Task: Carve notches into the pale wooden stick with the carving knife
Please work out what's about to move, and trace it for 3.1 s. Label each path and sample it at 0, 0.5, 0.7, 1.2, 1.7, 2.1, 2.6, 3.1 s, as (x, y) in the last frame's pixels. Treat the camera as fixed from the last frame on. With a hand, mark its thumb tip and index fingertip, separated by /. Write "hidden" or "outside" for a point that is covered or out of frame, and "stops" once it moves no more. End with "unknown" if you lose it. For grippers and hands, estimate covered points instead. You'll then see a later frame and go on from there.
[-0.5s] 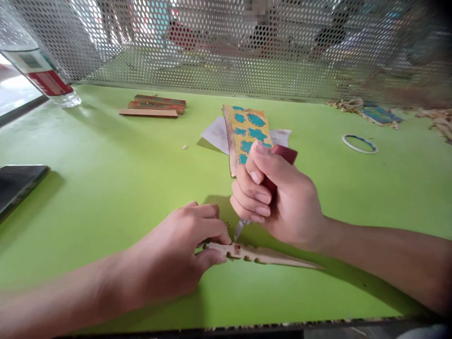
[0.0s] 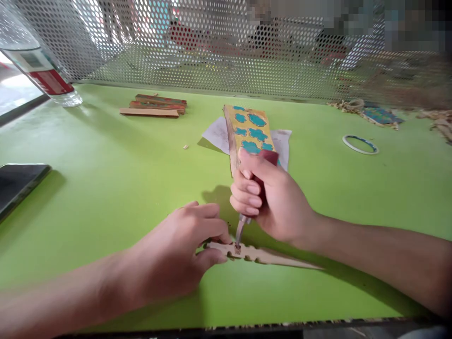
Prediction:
pale carved wooden stick: (260, 255) (244, 223) (243, 221) (240, 209) (240, 256) (242, 256) (245, 257) (232, 232)
carving knife with red wooden handle: (260, 188) (300, 158) (307, 162) hidden hidden (314, 225) (305, 200) (333, 189)
left hand: (219, 244)/(225, 255) (220, 226)/(219, 237) (217, 224)/(214, 236) (212, 208)/(218, 212) (219, 205)/(221, 216) (214, 206)/(212, 218) (221, 225)/(227, 221) (244, 279)/(223, 268)
right hand: (238, 151)/(257, 184) (303, 73)/(306, 151) (300, 76)/(308, 157) unknown

